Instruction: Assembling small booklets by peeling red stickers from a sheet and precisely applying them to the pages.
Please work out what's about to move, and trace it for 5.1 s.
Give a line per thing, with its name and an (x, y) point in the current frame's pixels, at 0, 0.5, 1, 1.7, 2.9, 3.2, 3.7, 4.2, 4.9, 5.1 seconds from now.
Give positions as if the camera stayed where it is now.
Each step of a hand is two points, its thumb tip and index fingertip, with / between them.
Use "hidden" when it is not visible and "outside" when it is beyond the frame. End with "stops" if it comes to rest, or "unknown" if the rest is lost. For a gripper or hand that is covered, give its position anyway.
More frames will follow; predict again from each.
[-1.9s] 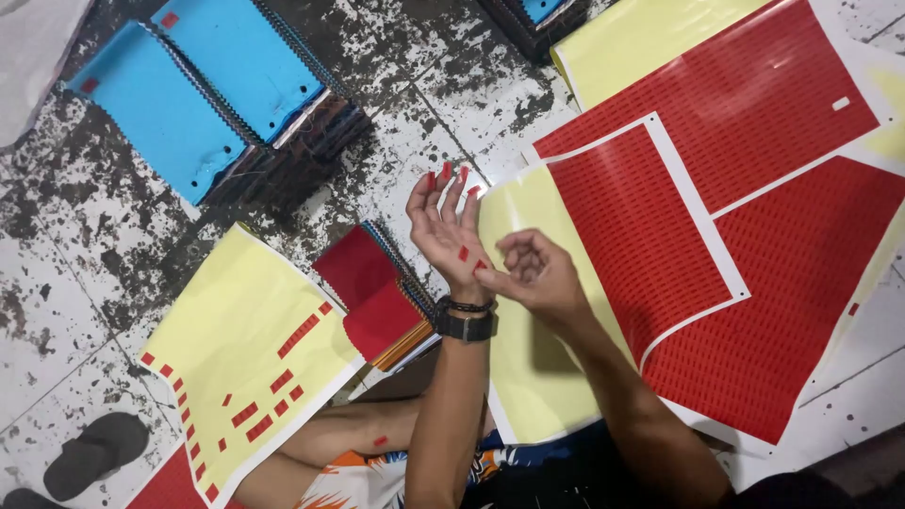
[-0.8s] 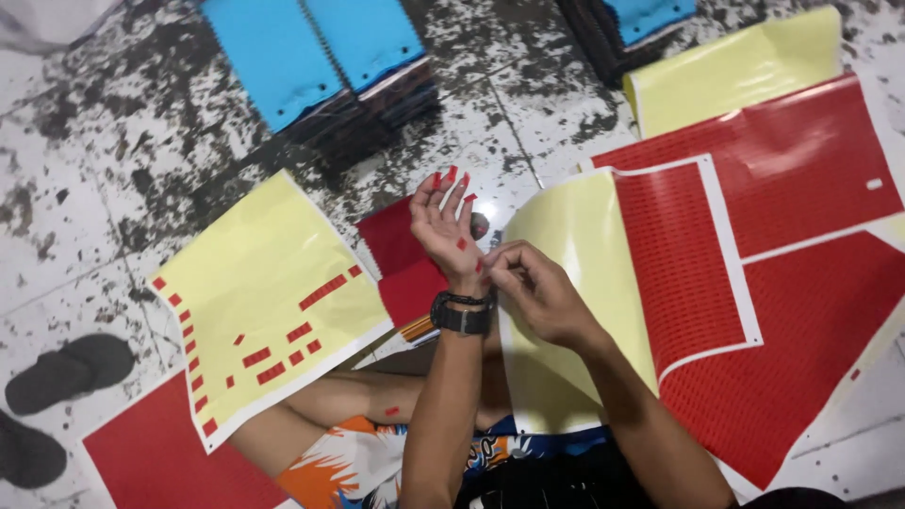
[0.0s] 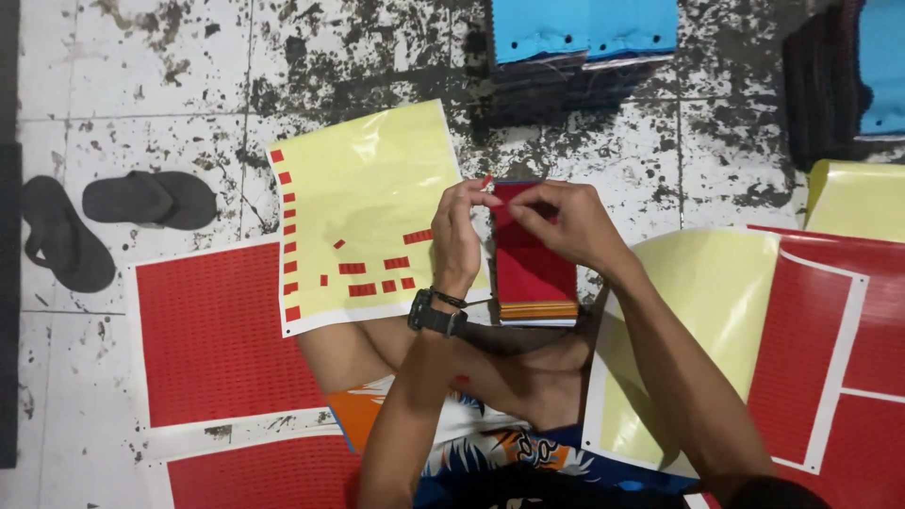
left hand: (463, 189)/(500, 201) (463, 184)/(501, 196) (501, 215)/(502, 213) (502, 219)/(504, 198) (484, 210)/(482, 175) (490, 217)/(492, 178) (506, 209)/(503, 206) (503, 210)/(507, 202) (476, 202)/(478, 176) (479, 205)/(480, 176)
right hand: (521, 213)/(517, 208) (518, 206)/(516, 203) (517, 194)/(516, 195) (521, 195)/(527, 195) (521, 224)/(515, 205) (516, 208)/(514, 202) (524, 199)/(528, 202) (526, 194)/(533, 195) (527, 201)/(533, 204) (527, 222)/(524, 210)

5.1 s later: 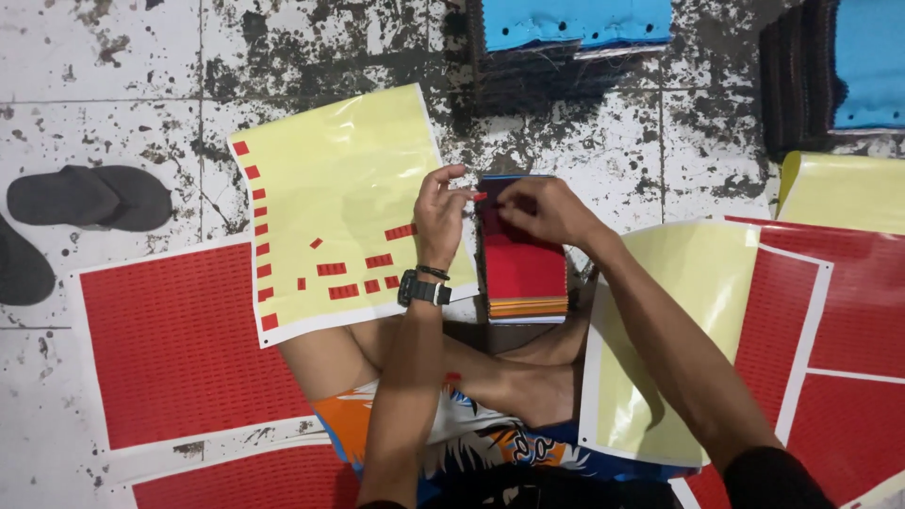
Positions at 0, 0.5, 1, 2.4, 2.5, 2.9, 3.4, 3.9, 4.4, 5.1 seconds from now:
left hand: (461, 199)/(462, 169) (473, 199)/(479, 168) (482, 205)/(489, 191) (476, 198)/(477, 169) (487, 197)/(488, 170) (490, 209)/(479, 196) (483, 207)/(493, 193) (454, 175)/(463, 164) (471, 178)/(476, 162) (488, 208)/(489, 196)
right hand: (510, 218)/(507, 204) (508, 201)/(508, 199) (507, 187)/(511, 193) (503, 207)/(499, 207) (503, 206)/(501, 206) (503, 195)/(507, 198) (513, 184)/(520, 170) (512, 225)/(513, 215) (498, 229)/(492, 225) (504, 194)/(506, 200)

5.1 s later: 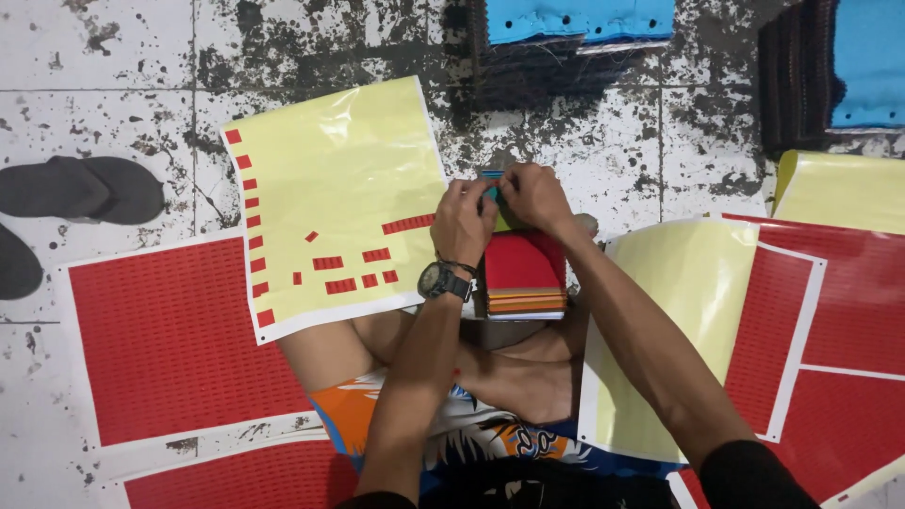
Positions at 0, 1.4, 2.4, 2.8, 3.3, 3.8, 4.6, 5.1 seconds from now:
small red sticker: hidden (481, 233) (495, 185) hidden hidden hidden hidden hidden
small red sticker: hidden hidden hidden hidden (452, 245) (479, 246) (499, 190) (495, 188)
left hand: (488, 200)/(489, 189) (444, 166)/(481, 153) (490, 203)/(484, 187) (487, 204)/(493, 192) (441, 164)/(457, 160) (434, 169)/(470, 155) (485, 198)/(483, 189) (484, 205)/(482, 196)
right hand: (503, 187)/(505, 193) (492, 239)/(487, 238) (506, 183)/(512, 190) (512, 187)/(508, 168) (517, 226)/(515, 216) (489, 250)/(488, 243) (511, 194)/(509, 192) (508, 190)/(514, 190)

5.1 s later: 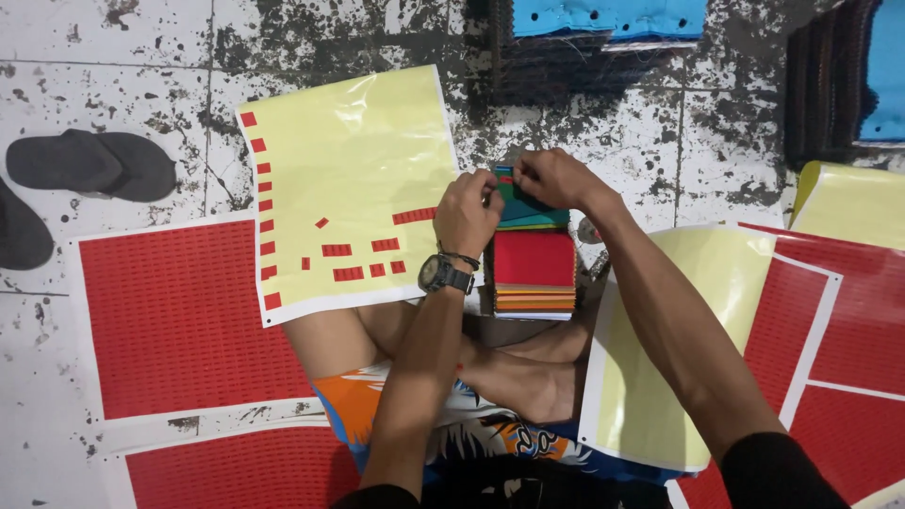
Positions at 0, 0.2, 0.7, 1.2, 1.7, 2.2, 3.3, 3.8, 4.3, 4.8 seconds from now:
left hand: (494, 195)/(493, 187) (493, 196)/(501, 185) (488, 194)/(496, 179) (503, 200)/(503, 190) (487, 183)/(495, 187) (479, 172)/(481, 169) (502, 202)/(508, 188) (500, 201)/(502, 182) (491, 187)/(487, 183) (499, 190)/(495, 178)
right hand: (519, 182)/(525, 183) (518, 182)/(524, 183) (523, 174)/(532, 181) (531, 204)/(535, 192) (538, 194)/(525, 163) (528, 193)/(527, 174) (530, 301)/(530, 285) (536, 295)/(534, 284) (515, 308)/(533, 280) (518, 298)/(524, 279)

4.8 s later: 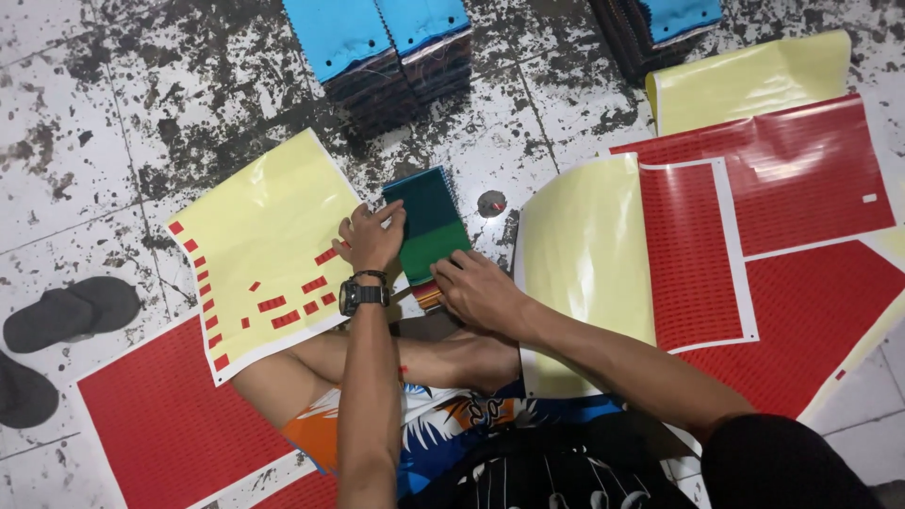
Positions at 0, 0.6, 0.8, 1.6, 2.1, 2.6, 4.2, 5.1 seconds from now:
red sticker sheet with one label missing: (774, 178) (774, 178) (774, 178) (774, 178) (774, 178) (774, 178) (810, 154) (849, 168)
left hand: (401, 211)/(401, 203) (418, 222)/(404, 203) (419, 222)/(403, 202) (443, 243)/(408, 200) (447, 243)/(412, 201) (433, 212)/(426, 195) (689, 108)/(696, 99) (631, 130)/(637, 105)
right hand: (440, 295)/(440, 276) (441, 289)/(444, 278) (443, 286)/(447, 278) (442, 281)/(435, 270) (446, 286)/(438, 272) (503, 240)/(503, 214) (867, 136)/(872, 130) unknown

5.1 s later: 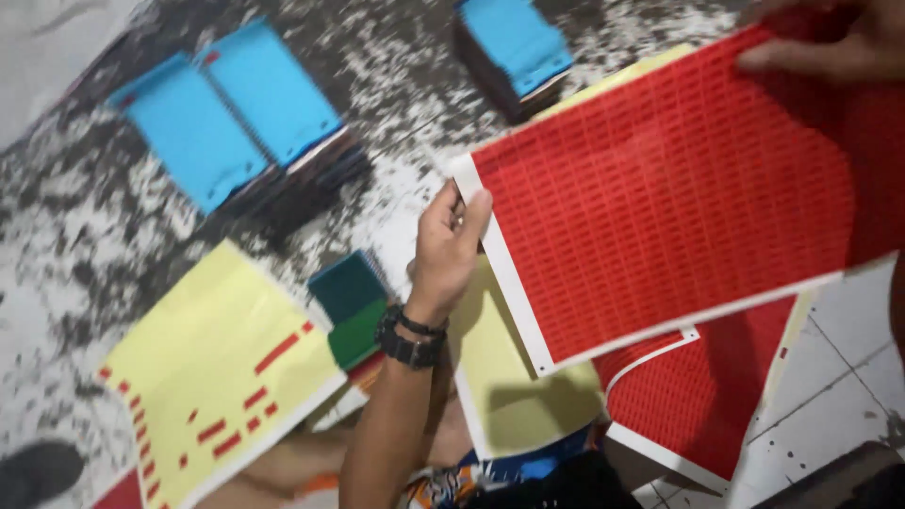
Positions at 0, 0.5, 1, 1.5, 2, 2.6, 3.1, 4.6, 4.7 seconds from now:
red sticker sheet with one label missing: (679, 198) (573, 256) (545, 264) (544, 259) (545, 259) (546, 258) (546, 257) (553, 260) (560, 268)
left hand: (485, 198)/(492, 169) (428, 284)/(439, 270) (429, 285)/(434, 268) (430, 284)/(430, 264) (433, 282)/(436, 264) (428, 280)/(437, 267) (407, 273)/(433, 264) (483, 237)/(484, 214) (459, 236)/(453, 216)

